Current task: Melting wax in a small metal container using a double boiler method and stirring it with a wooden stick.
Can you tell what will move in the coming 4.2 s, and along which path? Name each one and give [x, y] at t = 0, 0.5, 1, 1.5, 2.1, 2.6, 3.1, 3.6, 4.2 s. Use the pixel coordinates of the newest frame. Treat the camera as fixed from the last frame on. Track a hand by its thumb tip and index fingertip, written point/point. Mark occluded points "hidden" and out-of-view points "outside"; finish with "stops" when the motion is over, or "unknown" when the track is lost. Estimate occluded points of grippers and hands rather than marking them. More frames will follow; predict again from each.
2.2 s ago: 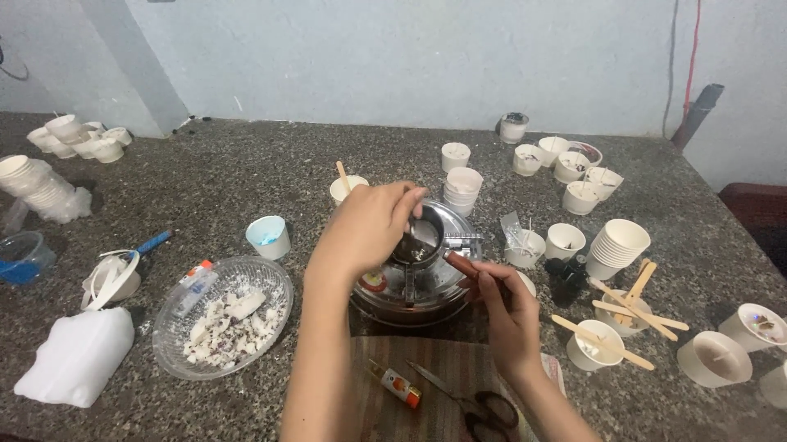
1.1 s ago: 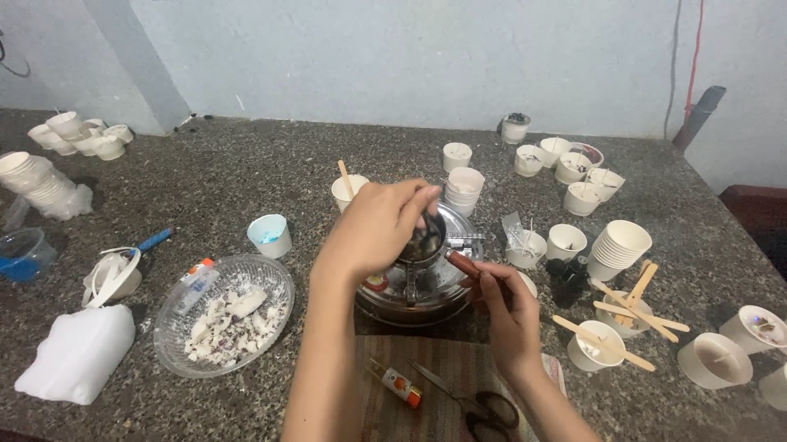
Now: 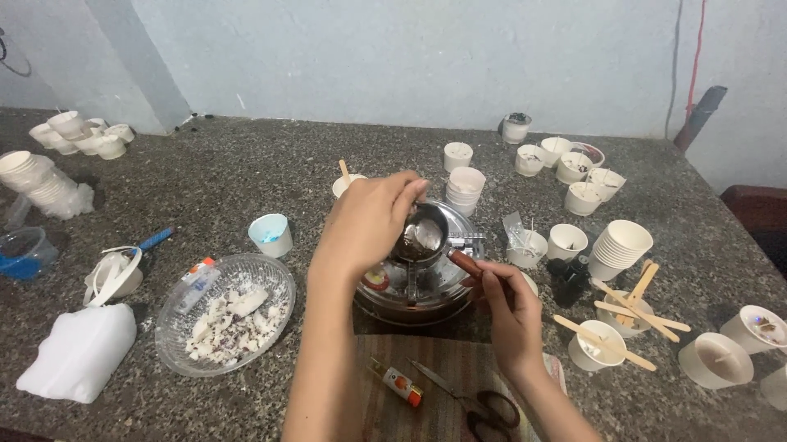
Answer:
thin metal stirring spoon: [412, 223] [410, 224] [409, 216] [408, 216] [409, 234] [410, 231] [421, 229] [437, 219] [418, 221]
left hand: [421, 185]/[425, 197] [420, 189]/[419, 205] [414, 178]/[410, 205] [400, 171]/[410, 199] [411, 176]/[404, 215] [418, 181]/[408, 215] [432, 191]/[428, 225] [442, 189]/[448, 211] [424, 178]/[423, 205]

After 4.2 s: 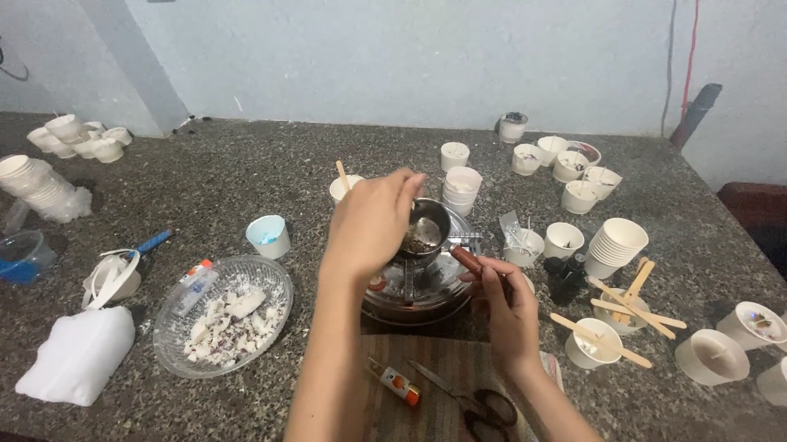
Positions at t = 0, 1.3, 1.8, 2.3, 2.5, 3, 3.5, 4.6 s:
small metal pot with wooden handle: [423, 230] [405, 245] [405, 248] [406, 248] [406, 248] [405, 248] [405, 248] [430, 232]
thin metal stirring spoon: [413, 221] [365, 242] stops
left hand: [420, 179]/[419, 205] [258, 291]/[260, 273] [220, 363]/[247, 333] [243, 349]/[238, 335] [246, 340]/[239, 328] [253, 332]/[250, 328] [393, 243]/[391, 231] [475, 381]/[486, 344]
right hand: [489, 271]/[477, 262] [487, 268]/[468, 266] [486, 271]/[469, 267] [486, 271]/[469, 266] [485, 271]/[470, 266] [486, 271]/[469, 265] [485, 271]/[468, 269] [510, 259]/[494, 257]

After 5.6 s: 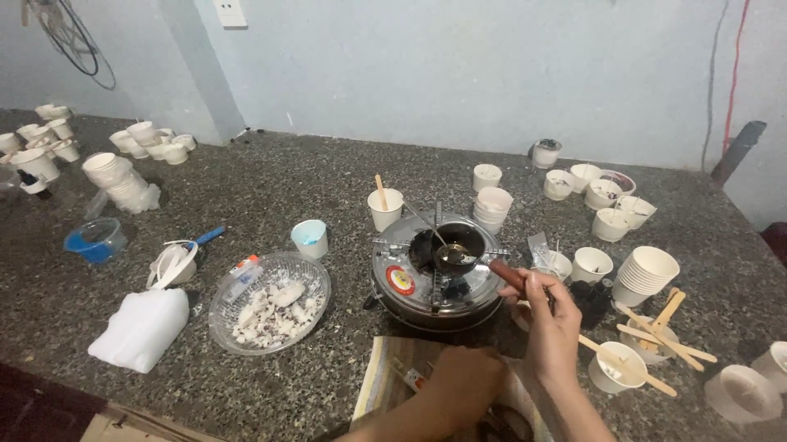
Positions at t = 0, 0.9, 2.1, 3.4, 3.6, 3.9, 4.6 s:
small metal pot with wooden handle: [459, 248] [444, 241] stops
thin metal stirring spoon: [435, 232] [432, 225] [453, 226] [452, 234] [447, 235] [447, 231] [437, 232]
left hand: [491, 384]/[492, 383] [440, 187]/[438, 190] [464, 200]/[464, 214] [456, 188]/[466, 211] [449, 192]/[451, 226] [452, 190]/[454, 209] [442, 186]/[439, 221]
right hand: [532, 275]/[517, 277] [509, 287]/[496, 281] [516, 286]/[504, 278] [503, 287]/[492, 272] [508, 286]/[496, 273] stops

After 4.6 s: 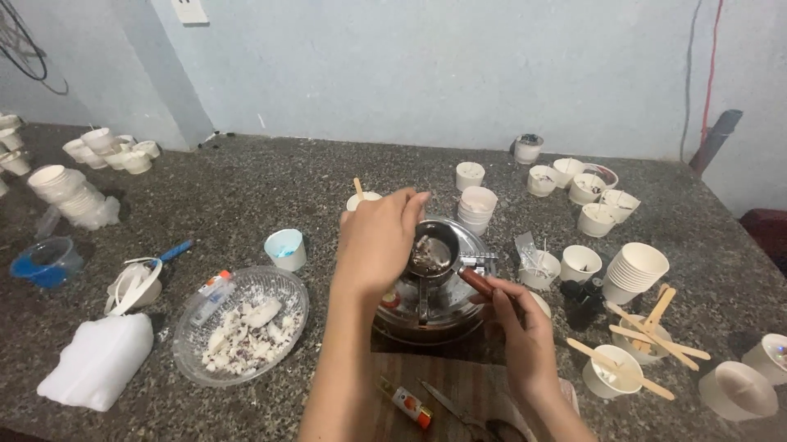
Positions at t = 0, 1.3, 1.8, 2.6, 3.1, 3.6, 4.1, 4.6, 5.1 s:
thin metal stirring spoon: [419, 243] [429, 241] [423, 242] [427, 234] [433, 235] [434, 233] [432, 239] [433, 246] [431, 248]
left hand: [422, 194]/[421, 232] [438, 200]/[441, 221] [432, 199]/[428, 228] [436, 201]/[439, 224] [439, 200]/[444, 226] [438, 194]/[441, 224] [440, 198]/[437, 237] stops

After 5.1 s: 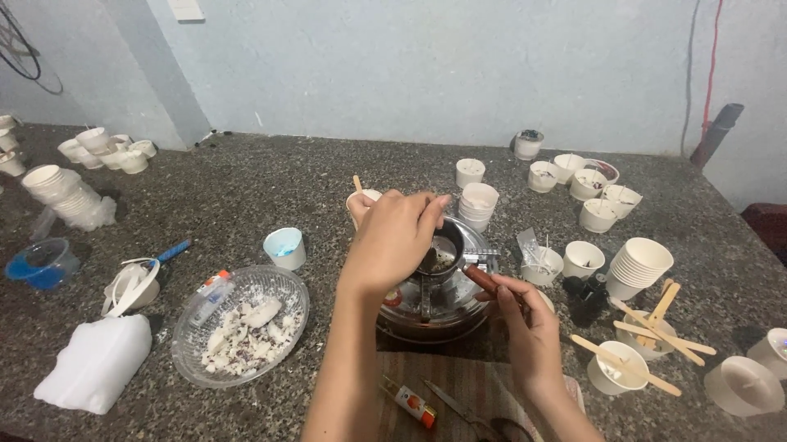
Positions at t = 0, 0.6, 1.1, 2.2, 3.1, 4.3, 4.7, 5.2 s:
left hand: [443, 196]/[437, 238] [446, 197]/[438, 240] [446, 201]/[440, 237] [452, 200]/[445, 238] [461, 206]/[452, 244] [449, 195]/[444, 224] [439, 196]/[440, 220] [435, 194]/[435, 223]

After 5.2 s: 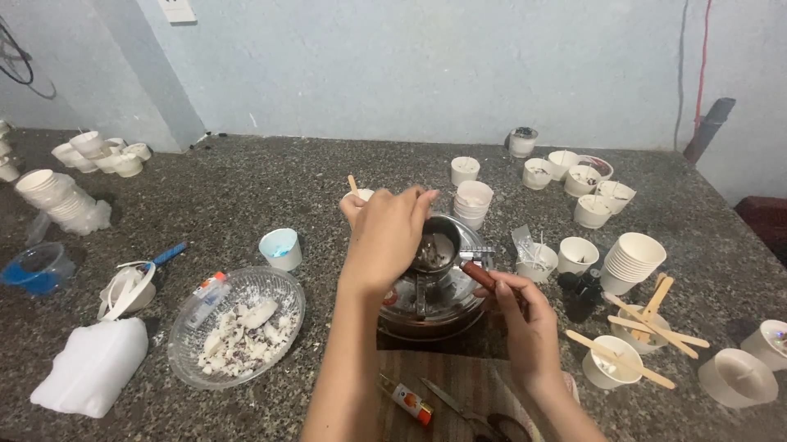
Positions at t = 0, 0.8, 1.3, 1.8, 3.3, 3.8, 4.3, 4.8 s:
thin metal stirring spoon: [424, 238] [443, 234] [442, 230] [435, 232] [426, 241] [425, 241] [433, 240] [439, 236]
left hand: [428, 193]/[429, 221] [452, 200]/[453, 237] [448, 203]/[454, 232] [448, 205]/[455, 213] [439, 202]/[428, 240] [437, 207]/[429, 244] [444, 207]/[440, 245] [447, 208]/[448, 240]

